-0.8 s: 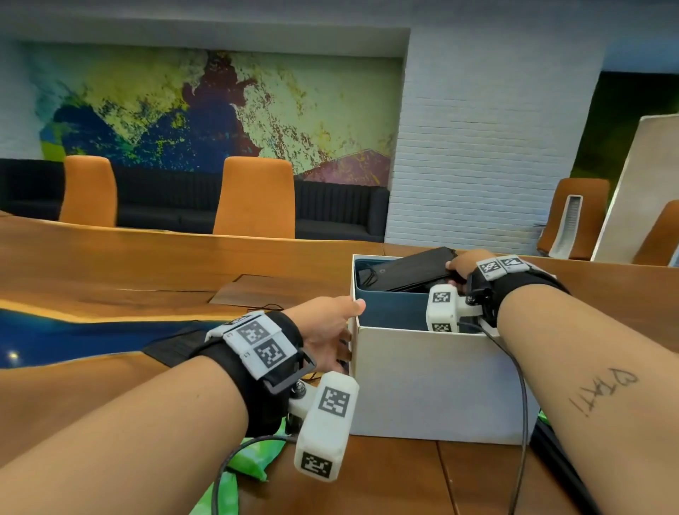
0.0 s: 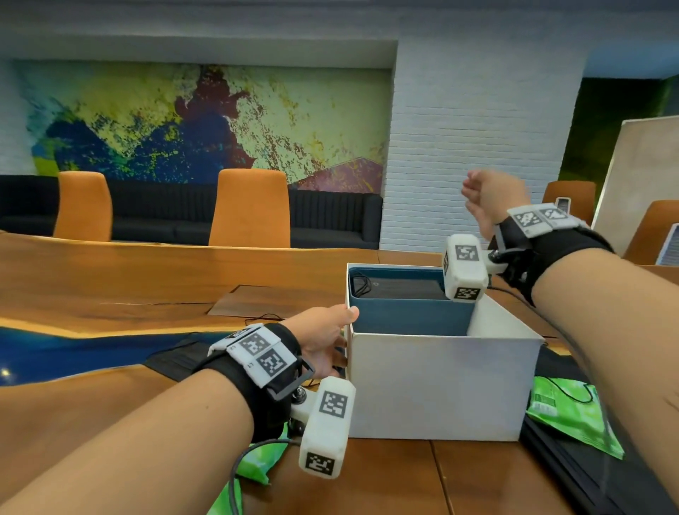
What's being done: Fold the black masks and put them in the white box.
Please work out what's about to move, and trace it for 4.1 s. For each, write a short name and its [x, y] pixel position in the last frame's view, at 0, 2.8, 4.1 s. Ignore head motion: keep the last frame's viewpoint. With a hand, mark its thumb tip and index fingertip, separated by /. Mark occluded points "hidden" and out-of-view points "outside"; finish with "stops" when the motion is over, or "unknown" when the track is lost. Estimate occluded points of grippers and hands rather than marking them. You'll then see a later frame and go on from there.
second stack of black masks: [178, 360] [200, 355] [382, 368]
left hand: [355, 314]/[356, 328] [179, 333]/[187, 319] [364, 339]/[363, 286]
right hand: [470, 182]/[465, 185] [277, 331]/[293, 328] [386, 356]/[416, 323]

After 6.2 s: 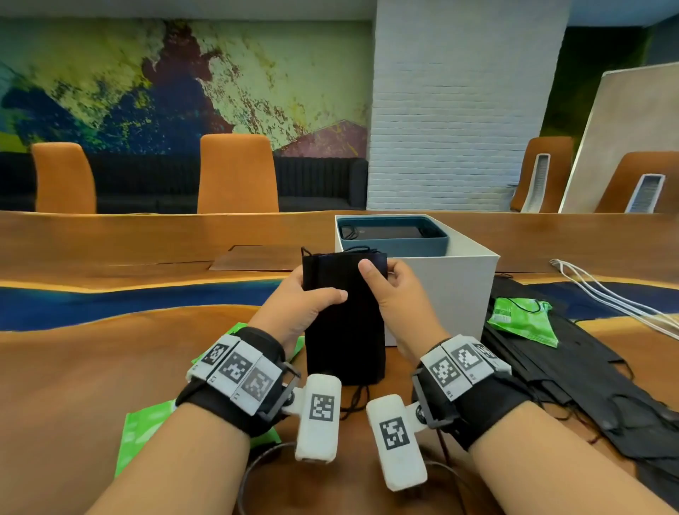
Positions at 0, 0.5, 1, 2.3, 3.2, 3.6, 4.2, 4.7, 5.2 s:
second stack of black masks: [345, 316] [354, 332] [353, 327] [319, 261] [373, 246] [432, 173] [392, 187] [390, 185] [374, 188]
left hand: [347, 292]/[337, 268] [363, 298]/[356, 282] [352, 286]/[352, 278] [286, 248]/[297, 248] [309, 266]/[307, 233] [336, 229]/[331, 237] [355, 247]/[339, 239] [352, 247]/[336, 240] [354, 254]/[345, 239]
right hand: [361, 261]/[362, 263] [379, 265]/[374, 247] [376, 263]/[377, 242] [369, 283]/[358, 283] [431, 240]/[424, 237] [471, 199]/[471, 197] [440, 193]/[443, 191] [450, 181]/[451, 187] [426, 188]/[424, 191]

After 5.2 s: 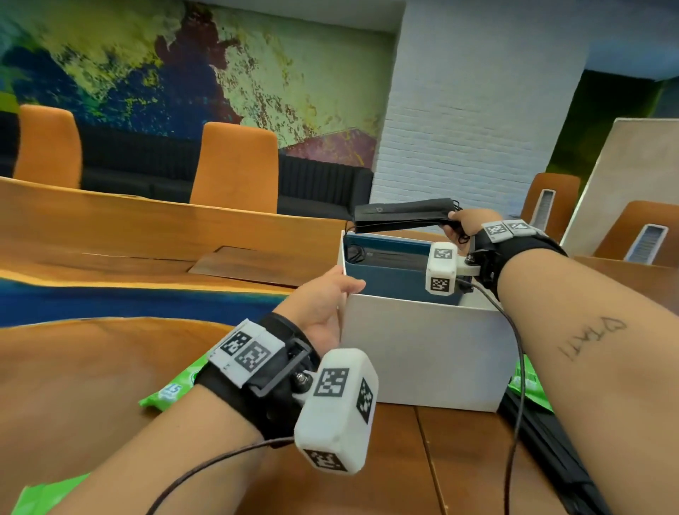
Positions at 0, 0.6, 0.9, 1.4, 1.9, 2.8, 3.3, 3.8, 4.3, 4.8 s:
second stack of black masks: [404, 214] [397, 251] [395, 252] [416, 272] stops
third stack of black masks: outside outside outside outside outside outside [638, 372] [499, 305] [413, 393] [425, 381]
left hand: [364, 287]/[352, 265] [363, 286]/[359, 267] [362, 283]/[360, 266] [364, 286]/[364, 272] [434, 274]/[433, 268] [460, 309]/[454, 307] [507, 336]/[523, 340] [499, 318]/[490, 294] [465, 366]/[444, 329] [430, 373]/[445, 358]
right hand: [450, 215]/[447, 219] [435, 243]/[438, 243] [433, 256]/[435, 262] [479, 166]/[481, 169] [604, 248]/[595, 260] [629, 482]/[658, 483] [653, 359]/[667, 376] [559, 329]/[545, 304] [434, 386]/[428, 340] [485, 378]/[479, 378]

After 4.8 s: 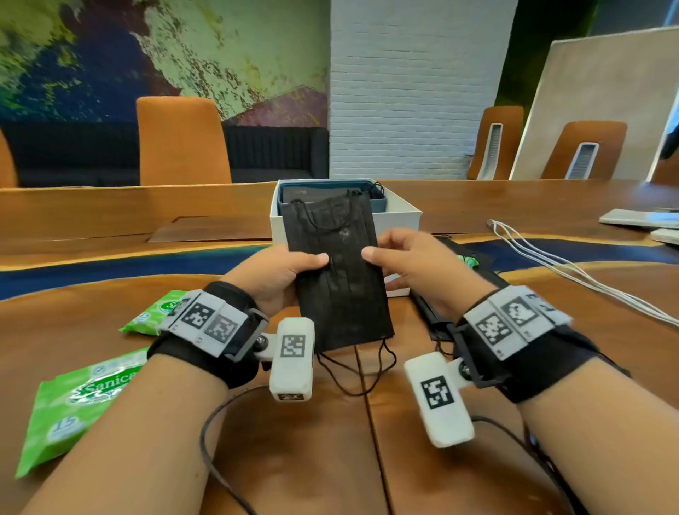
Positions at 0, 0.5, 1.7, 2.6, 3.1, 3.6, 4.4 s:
third stack of black masks: [337, 272] [384, 305] [400, 325] [370, 283] [360, 273] [345, 263] [345, 263]
left hand: [330, 258]/[341, 248] [382, 295]/[395, 304] [371, 270]/[393, 271] [377, 259]/[381, 239] [363, 271]/[369, 264] [344, 260]/[360, 256] [341, 258]/[356, 255]
right hand: [362, 251]/[362, 254] [539, 344]/[542, 340] [446, 273]/[429, 248] [383, 262]/[370, 253] [416, 222]/[399, 264] [440, 299]/[454, 304] [435, 319]/[449, 315]

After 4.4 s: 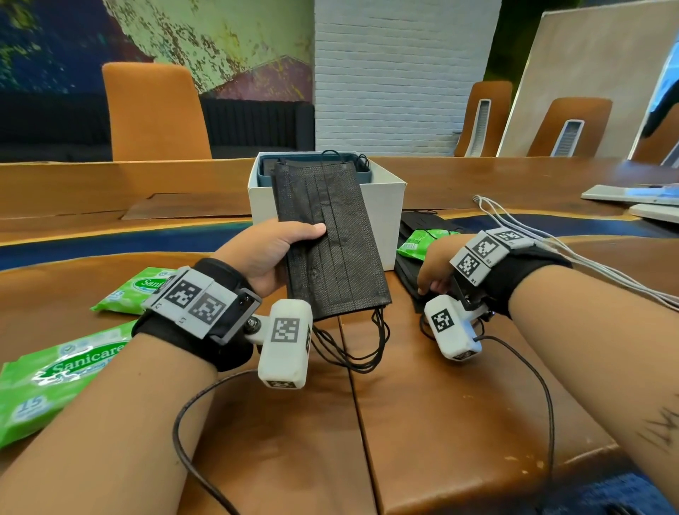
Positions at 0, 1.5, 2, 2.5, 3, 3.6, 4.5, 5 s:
third stack of black masks: [330, 238] [337, 264] [338, 260] [339, 261] [326, 254] [310, 264] [329, 262] [330, 261]
left hand: [323, 230]/[339, 228] [331, 234]/[339, 236] [325, 237]/[335, 219] [313, 233]/[326, 223] [290, 200]/[320, 215] [315, 225]/[318, 210] [331, 235]/[338, 222] [328, 217]/[338, 201]
right hand: [420, 293]/[434, 289] [342, 278]/[366, 258] [354, 236]/[374, 229] [368, 243]/[363, 227] [362, 233]/[368, 231] [330, 252]/[347, 234] [330, 248]/[332, 254] [329, 267]/[321, 255]

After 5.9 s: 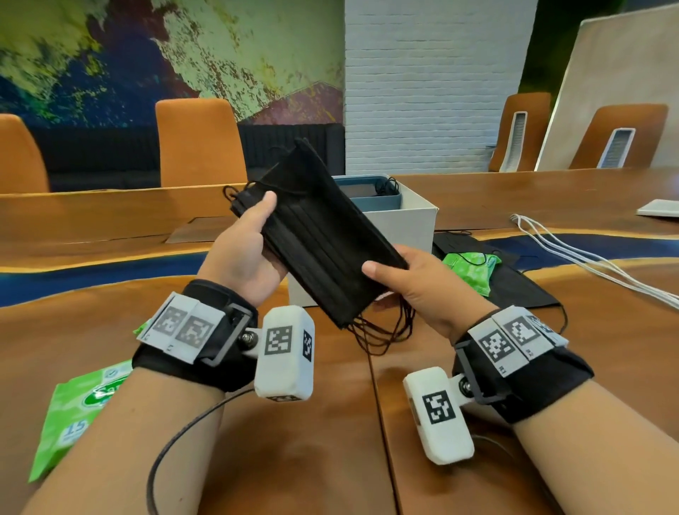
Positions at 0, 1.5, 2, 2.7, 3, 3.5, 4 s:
third stack of black masks: [318, 234] [355, 313] [351, 229] [350, 107] [340, 136] [328, 177] [328, 184]
left hand: [274, 196]/[300, 199] [312, 287]/[322, 282] [302, 207]/[286, 193] [281, 160]/[280, 179] [295, 214]/[302, 225] [289, 212]/[301, 228] [290, 211]/[302, 226]
right hand: [362, 267]/[358, 257] [387, 285]/[380, 278] [403, 218]/[401, 217] [403, 129]/[401, 131] [390, 137]/[383, 142] [365, 173]/[371, 176] [377, 164]/[374, 167]

